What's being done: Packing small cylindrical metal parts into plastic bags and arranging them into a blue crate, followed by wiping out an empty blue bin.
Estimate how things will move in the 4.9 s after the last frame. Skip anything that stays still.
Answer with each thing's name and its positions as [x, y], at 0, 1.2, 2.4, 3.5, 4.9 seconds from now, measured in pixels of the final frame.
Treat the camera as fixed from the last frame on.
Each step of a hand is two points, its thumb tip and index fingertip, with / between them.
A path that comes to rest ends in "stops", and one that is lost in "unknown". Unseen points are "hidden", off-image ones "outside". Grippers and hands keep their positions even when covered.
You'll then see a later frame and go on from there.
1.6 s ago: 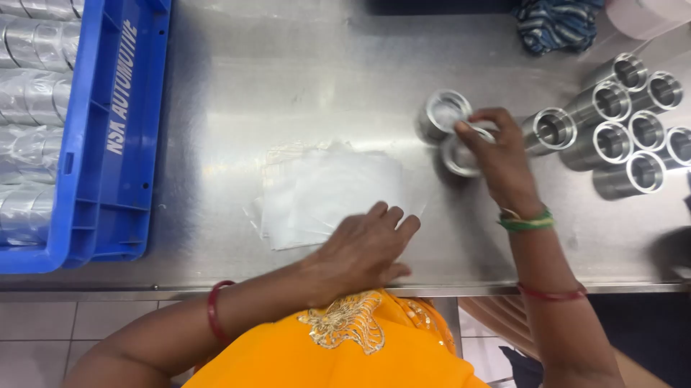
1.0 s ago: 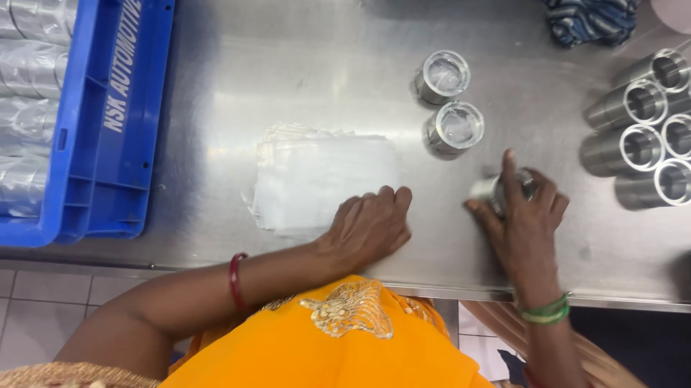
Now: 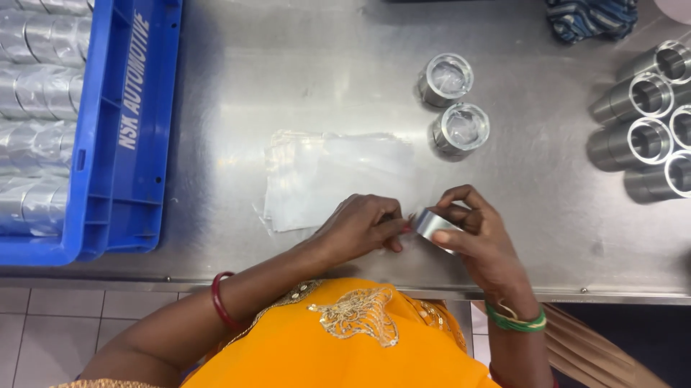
steel ring: [438, 228] [437, 200] [521, 100] stops
steel ring: [646, 142] [646, 142] [637, 133] [498, 215] [491, 229]
steel ring: [647, 96] [647, 96] [637, 87] [580, 166] [580, 166]
clear plastic bag: [394, 226] [447, 219] [521, 100] stops
clear plastic bag: hidden hidden [401, 194] [426, 218] [423, 219]
left hand: [408, 225]/[399, 233] [423, 215]/[411, 195] [432, 244]/[429, 211] [443, 232]/[425, 231] [439, 231]/[431, 226]
right hand: [443, 234]/[446, 200] [433, 224]/[435, 226] [608, 102]/[659, 89] [502, 223]/[509, 180] [506, 238]/[516, 205]

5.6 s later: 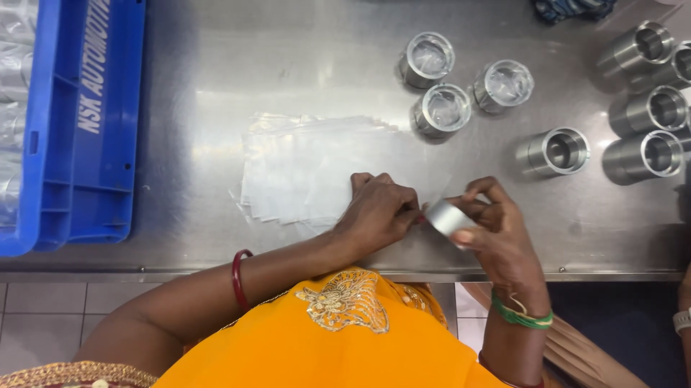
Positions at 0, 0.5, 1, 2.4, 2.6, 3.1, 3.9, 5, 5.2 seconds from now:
steel ring: [451, 221] [440, 222] [441, 197] [494, 169] [498, 147] stops
steel ring: [561, 151] [561, 151] [561, 151] [561, 151] [561, 151] [503, 209] [465, 241] [453, 234] [458, 244]
clear plastic bag: [402, 213] [401, 212] [435, 199] [494, 169] [498, 147] stops
clear plastic bag: hidden hidden hidden hidden hidden [384, 215] [407, 217] [440, 237] [457, 247]
left hand: [419, 218]/[412, 220] [412, 209]/[408, 208] [412, 176]/[402, 173] [438, 251]/[450, 205] [438, 209]/[447, 179] [388, 260]/[407, 230] [419, 235]/[414, 232] [439, 225]/[427, 212] [463, 231]/[454, 229]
right hand: [460, 231]/[473, 193] [445, 235]/[455, 195] [407, 206]/[437, 174] [494, 142]/[498, 133] [540, 132]/[568, 113] [455, 216]/[507, 165] [471, 255]/[467, 203] [442, 228]/[452, 209] [430, 241]/[457, 199]

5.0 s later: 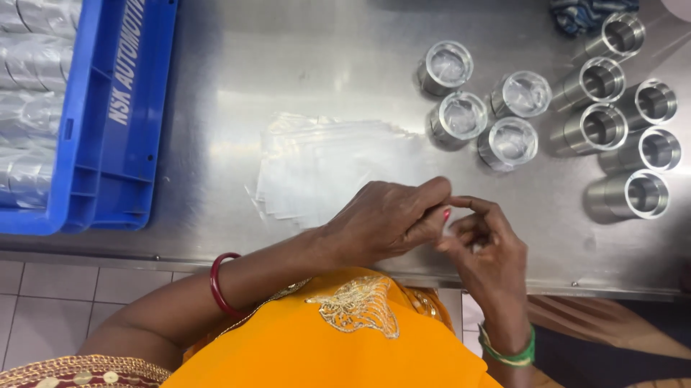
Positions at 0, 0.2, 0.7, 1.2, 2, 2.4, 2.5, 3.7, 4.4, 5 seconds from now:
steel ring: [459, 224] [465, 231] [462, 208] [525, 207] [518, 140] [518, 140] [518, 140] [523, 125] [469, 58] [469, 58]
steel ring: [597, 81] [597, 81] [597, 81] [597, 81] [597, 81] [597, 81] [597, 81] [597, 81] [576, 73] [492, 175]
clear plastic bag: [448, 224] [465, 233] [465, 222] [524, 206] [518, 140] [518, 140] [518, 140] hidden hidden hidden
clear plastic bag: hidden hidden hidden [378, 177] [361, 164] [382, 210] [367, 226] [255, 13] hidden hidden
clear plastic bag: hidden hidden hidden hidden hidden hidden hidden hidden [345, 183] [400, 215]
left hand: [446, 216]/[434, 203] [469, 222]/[460, 220] [449, 225]/[449, 196] [348, 220]/[396, 199] [403, 175]/[407, 155] [393, 164]/[380, 163] [396, 151]/[376, 159] [260, 48]/[227, 85] [361, 215]/[356, 215] [421, 202]/[413, 206]
right hand: [448, 221]/[457, 203] [435, 233]/[463, 192] [466, 236]/[461, 220] [552, 204]/[539, 205] [540, 122]/[546, 130] [412, 148]/[410, 168] [410, 144]/[410, 173] [462, 170]/[550, 80] [540, 38]/[579, 10] [452, 188]/[480, 136]

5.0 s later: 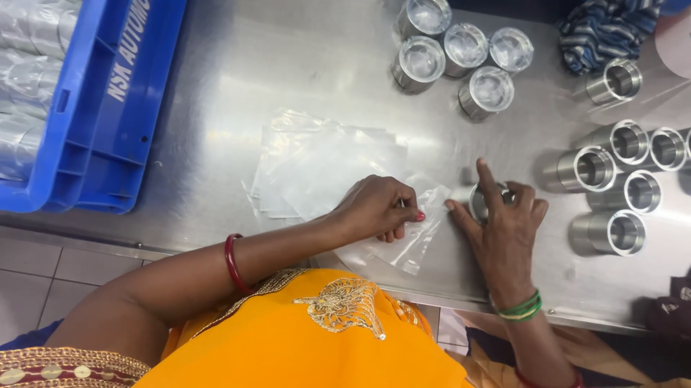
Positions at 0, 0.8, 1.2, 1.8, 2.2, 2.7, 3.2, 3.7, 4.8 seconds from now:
steel ring: [491, 202] [447, 221] [415, 211] [461, 215] [458, 135] [459, 127] stops
steel ring: [591, 169] [591, 169] [591, 169] [591, 169] [591, 169] [544, 209] [461, 243] [480, 236] [496, 160]
clear plastic bag: [402, 232] [426, 234] [442, 219] [461, 215] [458, 135] [461, 128] [461, 128] [461, 128] hidden
clear plastic bag: hidden hidden hidden hidden [426, 215] [438, 221] [444, 234] [480, 238] [497, 161]
left hand: [419, 219]/[410, 223] [437, 198]/[424, 189] [393, 227]/[410, 185] [429, 231]/[425, 202] [437, 278]/[451, 244] [440, 240]/[434, 235] [437, 232]/[434, 224] [492, 229]/[481, 219] [408, 238]/[419, 223]
right hand: [448, 209]/[481, 162] [408, 228]/[437, 189] [433, 227]/[440, 215] [462, 204]/[493, 190] [457, 118]/[466, 109] [503, 213]/[552, 180] [451, 248]/[476, 215] [446, 222]/[466, 201] [517, 140]/[527, 137]

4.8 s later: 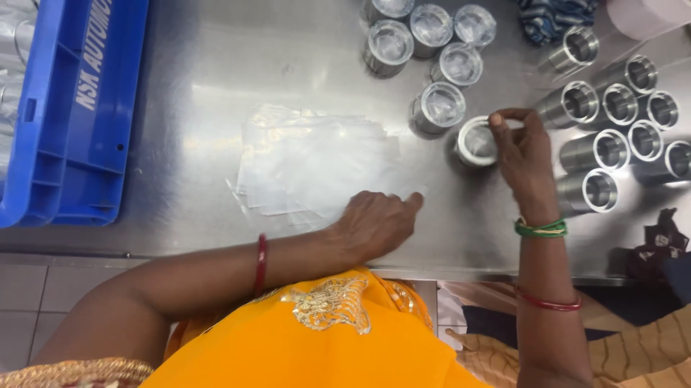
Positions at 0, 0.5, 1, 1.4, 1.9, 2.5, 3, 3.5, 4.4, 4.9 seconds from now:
steel ring: [478, 141] [484, 117] stops
steel ring: [596, 191] [525, 212] [420, 214] [442, 201] [418, 196] [462, 214] [444, 159] stops
steel ring: [577, 103] [577, 103] [577, 103] [577, 103] [577, 103] [577, 103] [573, 102] [468, 204] [398, 201] [443, 213]
clear plastic bag: [478, 141] [490, 116] [490, 116] [490, 116] hidden hidden hidden hidden hidden hidden
clear plastic bag: [389, 194] [406, 206] [400, 226] [429, 210] [441, 219] [464, 214] [449, 160] [449, 160] [449, 160] hidden
clear plastic bag: hidden hidden hidden hidden hidden [391, 205] [402, 201] [411, 203] [427, 216] [446, 220]
left hand: [399, 224]/[408, 210] [412, 229]/[402, 217] [405, 199]/[397, 195] [431, 188]/[420, 178] [402, 208]/[414, 173] [433, 260]/[434, 205] [398, 221]/[400, 212] [410, 217]/[404, 217] [401, 230]/[412, 189] [444, 259]/[435, 219]
right hand: [497, 120]/[507, 117] [491, 214]/[544, 201] [421, 212]/[448, 193] [429, 218]/[445, 181] [432, 216]/[440, 218] [484, 204]/[467, 206] [548, 98]/[606, 71] [452, 223]/[472, 188] [421, 225]/[423, 217] [428, 242]/[457, 212]

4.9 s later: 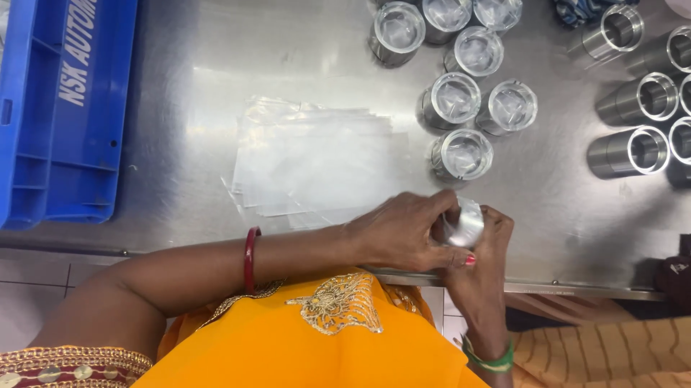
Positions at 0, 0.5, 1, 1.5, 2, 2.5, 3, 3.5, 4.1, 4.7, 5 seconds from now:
steel ring: [463, 222] [567, 92] [495, 55] stops
steel ring: [618, 29] [618, 29] [607, 22] [455, 201] [355, 162] [345, 147] [362, 149] [576, 79] [521, 8] stops
steel ring: [644, 151] [644, 151] [644, 151] [644, 151] [644, 151] [644, 151] [644, 151] [644, 151] [627, 148] [451, 212] [370, 197]
clear plastic bag: [463, 222] [568, 92] [502, 57] [502, 57] [502, 57] hidden hidden hidden hidden hidden hidden
clear plastic bag: hidden [365, 187] [363, 171] [366, 179] [337, 183] [385, 152] [372, 150] [577, 79] [521, 8] stops
clear plastic bag: hidden hidden hidden hidden hidden hidden hidden [360, 183] [341, 179] [368, 179] [357, 200]
left hand: [458, 259]/[448, 216] [400, 225]/[411, 202] [399, 188]/[389, 181] [409, 169]/[400, 169] [374, 141]/[361, 133] [364, 169]/[372, 121] [403, 168]/[388, 143] [360, 212]/[364, 192] [345, 179]/[333, 172] [385, 173]/[377, 176] [362, 181]/[354, 184]
right hand: [440, 239]/[472, 208] [583, 74]/[589, 75] [578, 35]/[622, 7] [477, 194]/[487, 156] [386, 141]/[406, 131] [403, 168]/[405, 148] [375, 173]/[412, 129] [599, 64]/[607, 74] [611, 135]/[626, 135] [450, 208]/[493, 174] [387, 192]/[415, 163]

